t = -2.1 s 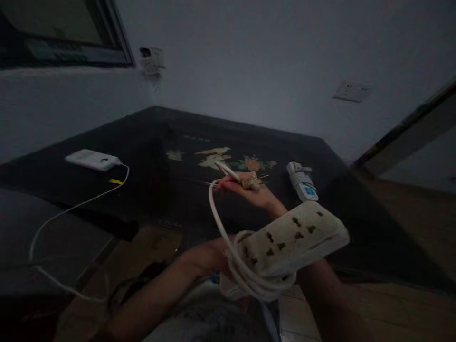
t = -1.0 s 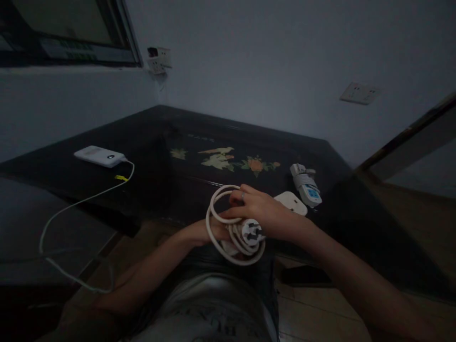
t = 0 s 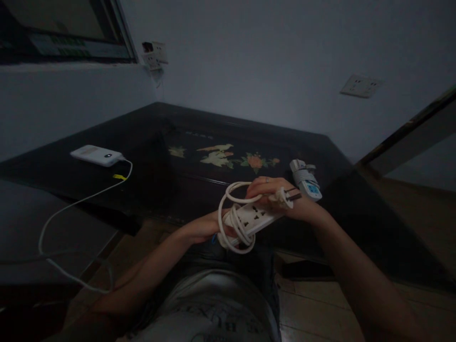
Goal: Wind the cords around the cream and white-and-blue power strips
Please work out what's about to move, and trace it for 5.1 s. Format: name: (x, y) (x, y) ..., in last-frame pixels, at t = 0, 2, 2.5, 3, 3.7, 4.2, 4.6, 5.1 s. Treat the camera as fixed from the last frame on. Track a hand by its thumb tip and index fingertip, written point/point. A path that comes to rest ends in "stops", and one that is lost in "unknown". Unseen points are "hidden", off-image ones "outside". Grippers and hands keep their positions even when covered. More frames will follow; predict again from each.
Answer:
cream power strip with cord: (251, 219) (237, 202) (230, 211) (226, 187) (239, 192) (243, 195) (249, 203) (226, 191)
left hand: (241, 240)/(249, 220) (224, 227)/(229, 204) (206, 234)/(221, 209) (217, 209)/(221, 190) (225, 209)/(233, 197) (223, 223)/(234, 195) (227, 236)/(234, 200) (191, 235)/(219, 199)

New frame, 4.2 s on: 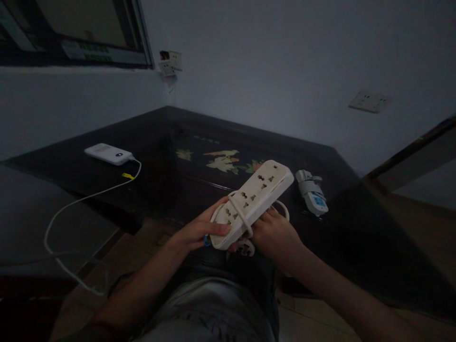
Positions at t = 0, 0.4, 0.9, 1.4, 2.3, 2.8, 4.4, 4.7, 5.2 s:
cream power strip with cord: (250, 203) (256, 212) (234, 198) (268, 226) (256, 205) (251, 211) (237, 189) (214, 174) (248, 179)
left hand: (230, 231)/(241, 203) (233, 245)/(241, 208) (200, 241)/(228, 207) (229, 275)/(237, 199) (244, 226)/(244, 199) (255, 229)/(255, 201) (219, 198)/(227, 177) (201, 179)/(205, 160) (231, 190)/(235, 160)
right hand: (249, 227)/(244, 227) (247, 226)/(235, 219) (271, 214)/(260, 211) (277, 210)/(266, 204) (268, 234)/(269, 241) (258, 212)/(256, 211) (277, 171)/(271, 175) (271, 176)/(258, 184) unknown

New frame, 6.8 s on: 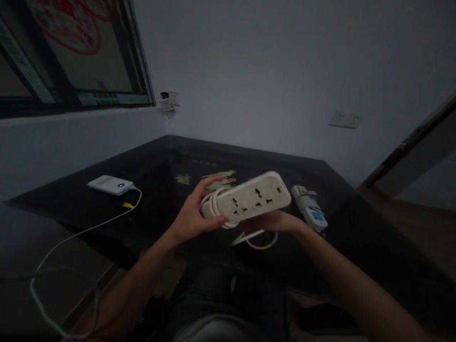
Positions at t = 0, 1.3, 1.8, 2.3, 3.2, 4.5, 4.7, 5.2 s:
cream power strip with cord: (245, 201) (238, 179) (255, 237) (260, 250) (263, 219) (249, 223) (252, 230) (260, 247)
left hand: (228, 221)/(223, 179) (233, 198)/(221, 174) (245, 260)/(247, 224) (248, 273)/(253, 242) (241, 261)/(231, 197) (243, 242)/(240, 212) (242, 252)/(244, 217) (242, 273)/(248, 230)
right hand: (243, 225)/(245, 220) (246, 247)/(248, 255) (252, 205)/(261, 205) (231, 213)/(241, 210) (259, 208)/(258, 212) (247, 197)/(256, 199) (241, 184)/(253, 185) (248, 189)/(261, 186)

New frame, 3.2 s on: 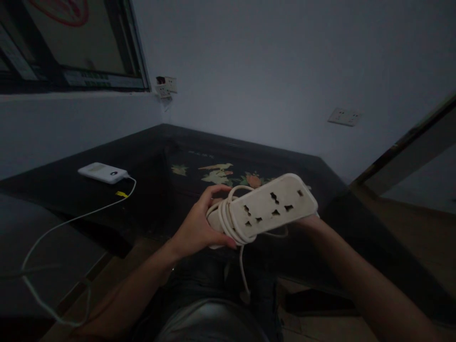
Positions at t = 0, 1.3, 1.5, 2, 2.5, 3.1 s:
cream power strip with cord: (260, 210) (246, 214) (249, 221) (255, 238) (250, 212) (231, 199)
left hand: (238, 249)/(229, 187) (239, 233)/(237, 204) (237, 242)/(240, 209) (237, 262)/(245, 221) (234, 244)/(233, 198) (221, 211)/(219, 190)
right hand: (256, 199)/(255, 203) (246, 187)/(255, 190) (240, 174)/(252, 176) (245, 181)/(259, 179) (268, 190)/(268, 196) (275, 229)/(268, 237)

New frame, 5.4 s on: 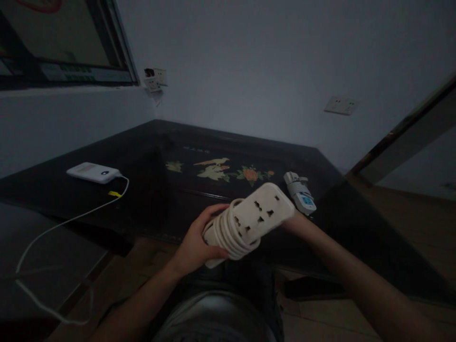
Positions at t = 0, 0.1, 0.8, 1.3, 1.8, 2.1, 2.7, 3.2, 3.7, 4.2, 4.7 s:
cream power strip with cord: (247, 224) (240, 215) (226, 204) (231, 209) (235, 215) (237, 212) (236, 231) (244, 224) (241, 220) (246, 221) (239, 215)
left hand: (230, 259)/(227, 206) (226, 245)/(220, 197) (222, 220)/(213, 189) (226, 227)/(218, 194) (231, 235)/(226, 203) (232, 238)/(226, 200) (230, 251)/(232, 212) (239, 262)/(235, 211) (242, 255)/(231, 209) (247, 252)/(236, 208) (236, 245)/(227, 204)
right hand: (253, 204)/(256, 212) (261, 209)/(260, 213) (265, 244)/(250, 238) (254, 268)/(240, 268) (230, 251)/(229, 236) (215, 253)/(219, 232) (237, 227)/(235, 218) (226, 245)/(224, 232) unknown

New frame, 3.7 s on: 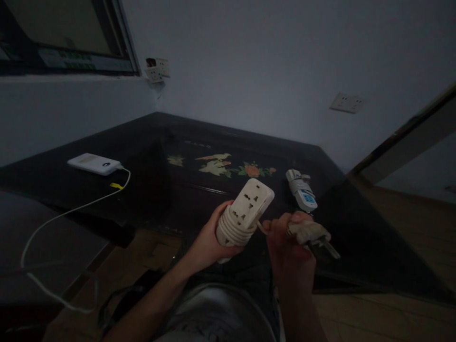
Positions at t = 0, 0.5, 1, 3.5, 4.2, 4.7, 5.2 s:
left hand: (244, 249)/(233, 204) (249, 246)/(239, 202) (238, 239)/(230, 199) (252, 245)/(240, 207) (254, 249)/(242, 208) (248, 239)/(232, 201) (244, 235)/(230, 196)

